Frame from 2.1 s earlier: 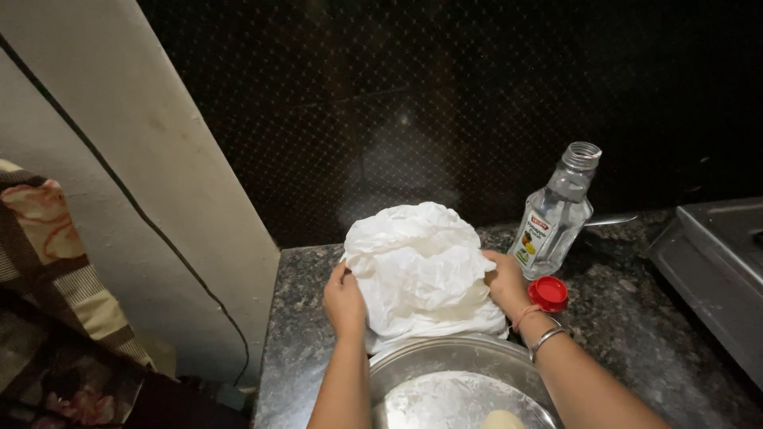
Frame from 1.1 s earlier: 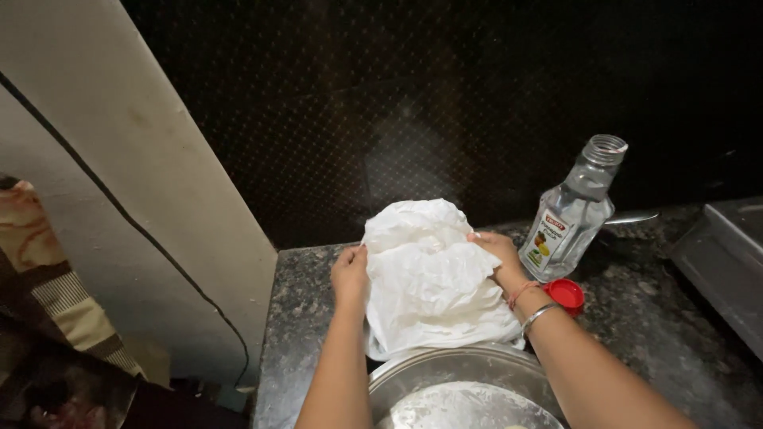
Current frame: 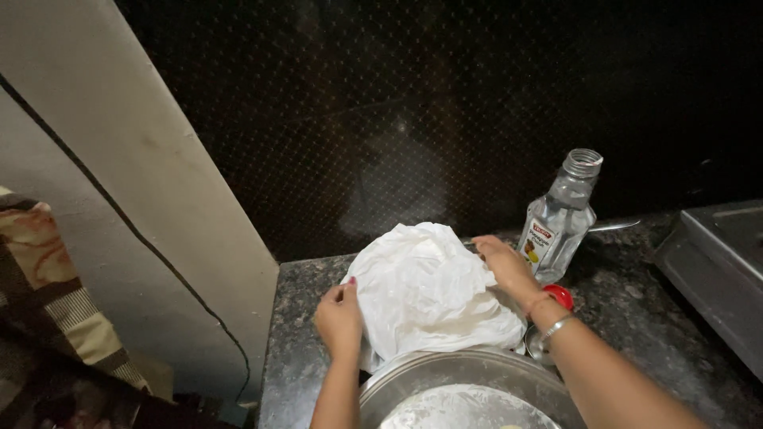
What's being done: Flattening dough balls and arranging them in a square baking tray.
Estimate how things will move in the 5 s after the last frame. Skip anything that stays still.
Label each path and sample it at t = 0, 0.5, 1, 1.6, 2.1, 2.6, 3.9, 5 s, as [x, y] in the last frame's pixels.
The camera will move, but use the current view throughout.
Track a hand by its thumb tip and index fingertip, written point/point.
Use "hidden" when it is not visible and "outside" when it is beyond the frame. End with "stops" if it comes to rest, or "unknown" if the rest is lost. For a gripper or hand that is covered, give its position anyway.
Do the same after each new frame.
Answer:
white plastic bag: [426, 290] [423, 297] [424, 300] [424, 306] [425, 303] [427, 288] [413, 269] [407, 261]
left hand: [348, 283]/[346, 289] [344, 292]/[337, 297] [359, 272]/[354, 266] [349, 284]/[346, 284] [351, 295]/[354, 292] [373, 313]/[356, 331] [367, 324]/[358, 303] [387, 326]/[373, 307]
right hand: [476, 254]/[471, 250] [485, 283]/[480, 274] [464, 248]/[452, 243] [459, 256]/[459, 258] [462, 262]/[469, 264] [492, 283]/[484, 259] [482, 308]/[481, 279] [466, 314]/[462, 283]

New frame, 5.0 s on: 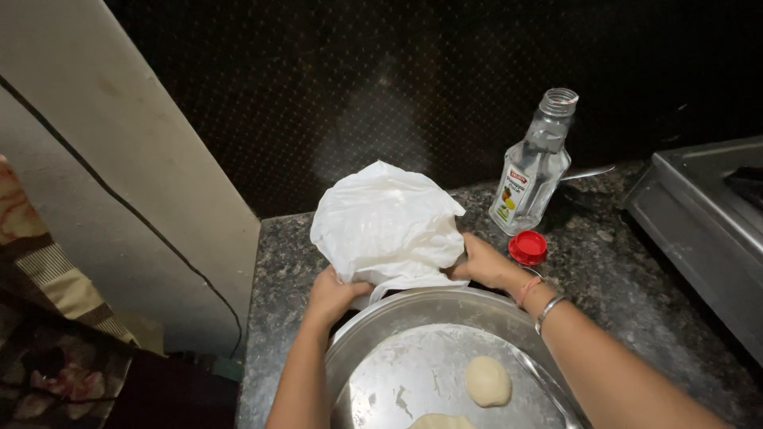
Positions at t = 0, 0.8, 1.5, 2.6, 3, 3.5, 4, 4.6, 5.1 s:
white plastic bag: [387, 226] [395, 226] [396, 232] [393, 236] [392, 236] [395, 219] [424, 193] [443, 233] [437, 250]
left hand: [368, 290]/[356, 274] [337, 274]/[339, 270] [365, 285]/[365, 267] [358, 275]/[356, 260] [305, 249]/[361, 247] [332, 225]/[349, 220] [362, 223]/[378, 205] [368, 260]/[390, 235] [361, 287]/[382, 257]
right hand: [447, 276]/[443, 246] [461, 235]/[463, 220] [449, 239]/[446, 226] [451, 248]/[452, 242] [448, 236]/[436, 233] [474, 202]/[435, 208] [501, 183]/[467, 184] [503, 212]/[468, 201] [504, 220]/[469, 212]

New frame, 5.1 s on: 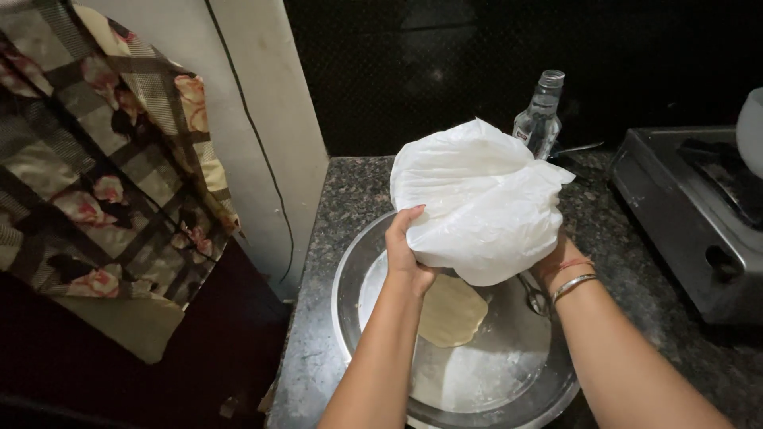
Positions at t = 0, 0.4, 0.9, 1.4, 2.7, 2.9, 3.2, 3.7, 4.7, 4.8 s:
white plastic bag: [479, 200] [473, 202] [474, 217] [485, 225] [483, 241] [486, 240] [487, 244] [492, 243] [492, 267] [489, 271]
left hand: [418, 207]/[435, 197] [410, 208]/[428, 198] [406, 178]/[384, 185] [416, 164]/[410, 156] [443, 165]/[439, 179] [439, 175]/[435, 188] [433, 180]/[434, 196] [444, 172]/[441, 187] [459, 192]/[461, 188] [459, 192]/[457, 190]
right hand: [540, 187]/[511, 181] [554, 181]/[516, 183] [535, 206]/[511, 202] [542, 212]/[520, 208] [550, 206]/[528, 200] [556, 200]/[534, 199] [557, 191]/[541, 177] [517, 167]/[492, 164] [509, 208]/[496, 186] [507, 210]/[493, 188]

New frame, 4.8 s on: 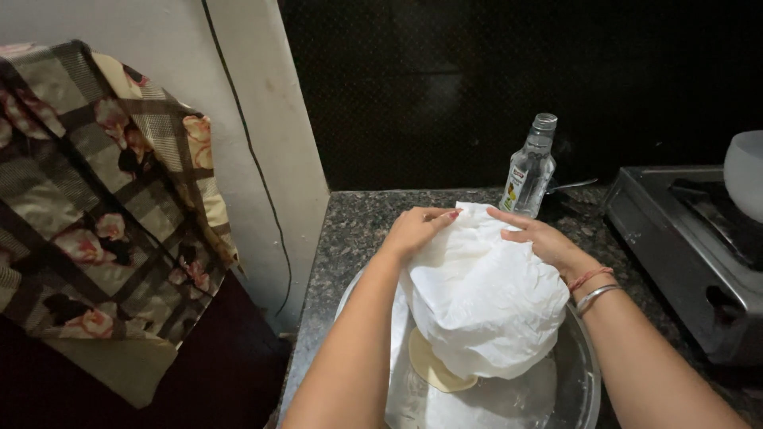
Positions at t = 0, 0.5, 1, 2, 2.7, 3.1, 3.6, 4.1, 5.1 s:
white plastic bag: [484, 292] [483, 303] [487, 301] [486, 271] [473, 268] stops
left hand: [454, 216]/[452, 213] [466, 224]/[453, 223] [463, 227]/[454, 215] [430, 223]/[420, 206] [421, 226]/[411, 205] [422, 227]/[412, 207] [421, 229]/[411, 210] stops
right hand: [500, 232]/[486, 211] [492, 237]/[475, 217] [495, 237]/[476, 215] [532, 220]/[514, 214] [498, 240]/[492, 219] [494, 244]/[491, 222] [494, 246]/[492, 224] [492, 247]/[491, 226] [492, 245]/[494, 218]

